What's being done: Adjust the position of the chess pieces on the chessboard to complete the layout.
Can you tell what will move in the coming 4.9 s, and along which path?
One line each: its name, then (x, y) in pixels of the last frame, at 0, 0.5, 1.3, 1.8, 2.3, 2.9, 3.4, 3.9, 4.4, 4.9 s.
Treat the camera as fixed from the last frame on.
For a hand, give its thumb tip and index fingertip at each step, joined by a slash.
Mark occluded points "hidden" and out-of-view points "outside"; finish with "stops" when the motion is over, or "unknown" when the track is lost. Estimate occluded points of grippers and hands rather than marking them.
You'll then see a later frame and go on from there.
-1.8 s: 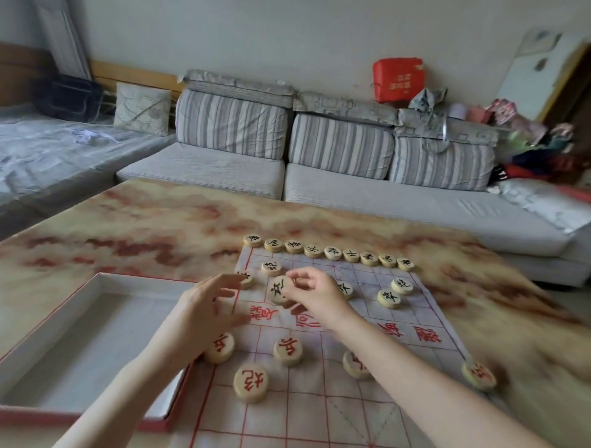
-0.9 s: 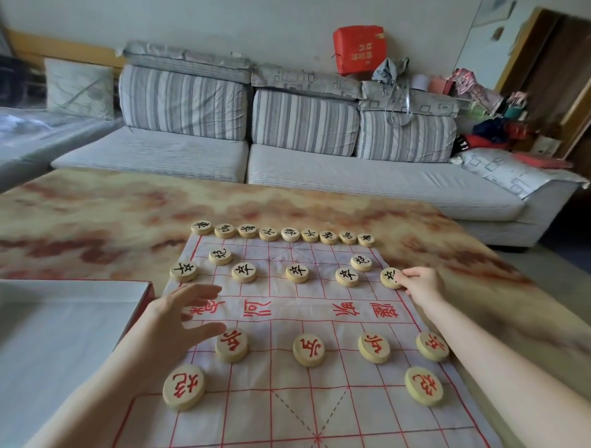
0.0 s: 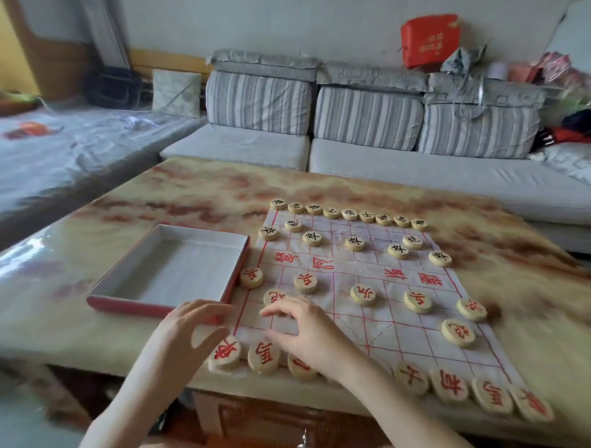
left hand: (238, 337)/(243, 315) (244, 374)/(243, 335) (240, 373)/(225, 331) (232, 365)/(233, 326) (223, 365)/(230, 328) (235, 369)/(231, 330) (232, 369)/(236, 329) (231, 371)/(234, 329) (296, 373)/(298, 331) (321, 378)/(319, 343)
right hand: (261, 329)/(258, 309) (246, 361)/(245, 318) (237, 376)/(258, 325) (251, 372)/(258, 316) (266, 366)/(256, 318) (247, 371)/(258, 326) (244, 374)/(259, 339) (244, 376)/(263, 339) (327, 365)/(331, 326) (330, 375)/(331, 353)

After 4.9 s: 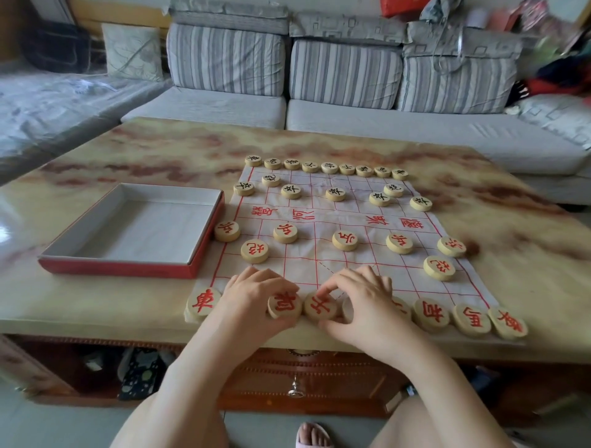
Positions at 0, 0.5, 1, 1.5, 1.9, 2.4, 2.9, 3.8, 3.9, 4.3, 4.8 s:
left hand: (305, 317)/(301, 285) (290, 326)/(298, 290) (301, 325)/(288, 283) (299, 326)/(288, 286) (301, 331)/(288, 285) (327, 316)/(322, 282) (364, 317)/(382, 289) (370, 325)/(370, 297) (380, 329)/(368, 298) (379, 333)/(371, 292) (371, 329)/(369, 290)
right hand: (313, 312)/(314, 292) (310, 319)/(313, 291) (312, 320)/(311, 286) (313, 318)/(309, 288) (312, 320)/(311, 289) (372, 306)/(363, 272) (401, 325)/(383, 286) (387, 322)/(383, 282) (383, 324)/(381, 282) (390, 322)/(383, 277) (376, 325)/(377, 282)

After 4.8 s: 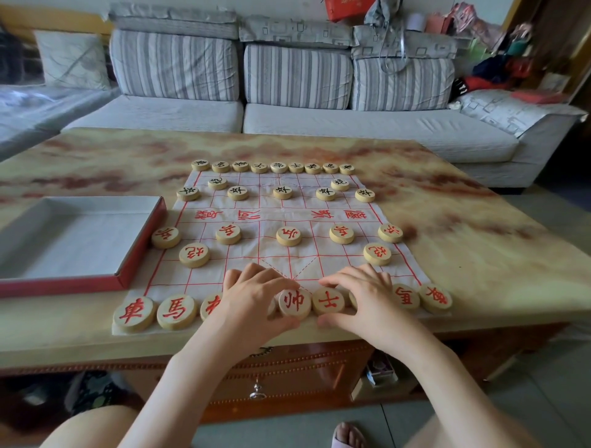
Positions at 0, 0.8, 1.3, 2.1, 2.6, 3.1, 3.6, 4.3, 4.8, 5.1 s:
left hand: (307, 317)/(305, 280) (309, 322)/(303, 283) (337, 313)/(324, 281) (386, 307)/(377, 278) (383, 309)/(375, 284) (371, 310)/(380, 283) (394, 320)/(377, 281) (389, 316)/(369, 287) (391, 319)/(369, 281) (384, 315)/(365, 282)
right hand: (312, 313)/(313, 272) (317, 313)/(316, 275) (376, 294)/(374, 260) (379, 303)/(385, 277) (386, 304)/(387, 273) (402, 305)/(392, 270) (391, 308)/(390, 274) (393, 307)/(388, 274) (435, 303)/(432, 266) (424, 310)/(432, 282)

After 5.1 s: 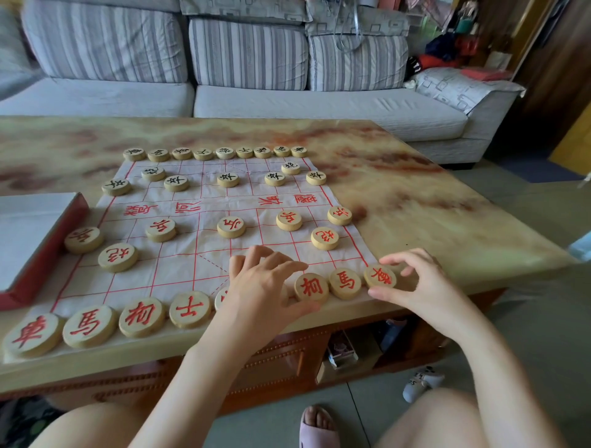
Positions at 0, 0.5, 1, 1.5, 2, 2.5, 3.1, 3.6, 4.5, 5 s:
left hand: (325, 303)/(309, 270) (325, 303)/(311, 267) (324, 303)/(309, 272) (323, 303)/(309, 269) (324, 302)/(313, 275) (327, 302)/(313, 266) (318, 243)/(325, 220) (332, 246)/(331, 221) (337, 248)/(321, 223) (334, 244)/(325, 221)
right hand: (369, 292)/(377, 264) (367, 290)/(375, 253) (367, 292)/(372, 252) (373, 293)/(369, 256) (368, 293)/(367, 261) (361, 279)/(360, 248) (349, 207)/(331, 183) (335, 222)/(333, 208) (332, 224)/(337, 209) (340, 224)/(336, 205)

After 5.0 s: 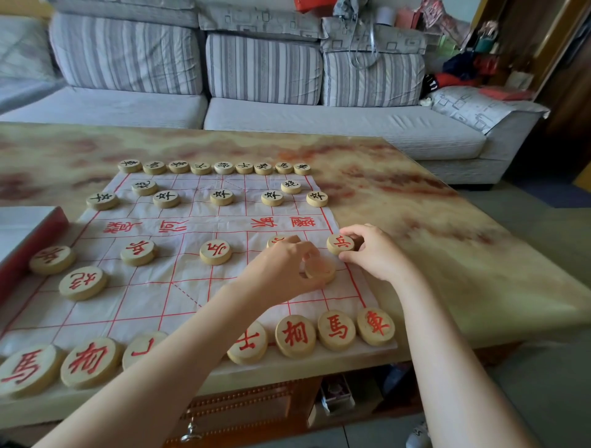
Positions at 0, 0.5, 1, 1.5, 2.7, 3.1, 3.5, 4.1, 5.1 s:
left hand: (328, 279)/(321, 250) (328, 279)/(317, 252) (329, 281)/(317, 253) (235, 257)/(226, 238) (229, 259)/(214, 231) (228, 257)/(216, 237) (227, 257)/(216, 233) (223, 257)/(215, 232) (221, 255)/(217, 228)
right hand: (338, 254)/(335, 232) (337, 253)/(335, 230) (337, 255)/(336, 231) (304, 229)/(308, 210) (264, 244)/(274, 231) (256, 251)/(268, 232) (256, 251)/(268, 226) (269, 255)/(272, 228) (268, 257)/(272, 234)

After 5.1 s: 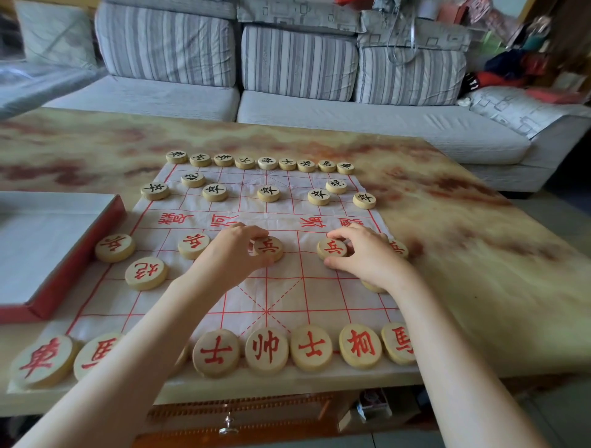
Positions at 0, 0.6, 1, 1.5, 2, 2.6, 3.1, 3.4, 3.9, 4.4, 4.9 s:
left hand: (275, 253)/(269, 226) (272, 248)/(265, 222) (157, 248)/(163, 232) (144, 281)/(161, 245) (162, 281)/(148, 256) (154, 287)/(166, 256) (158, 299)/(165, 250) (152, 296)/(158, 257) (158, 288)/(155, 254) (154, 285)/(152, 244) (66, 229)/(76, 212)
right hand: (321, 259)/(324, 235) (300, 233)/(301, 206) (211, 243)/(217, 220) (167, 244)/(197, 220) (195, 244)/(176, 223) (186, 252)/(202, 229) (169, 250)/(190, 220) (181, 253)/(190, 227) (184, 256)/(188, 230) (180, 255)/(189, 227) (112, 256)/(129, 223)

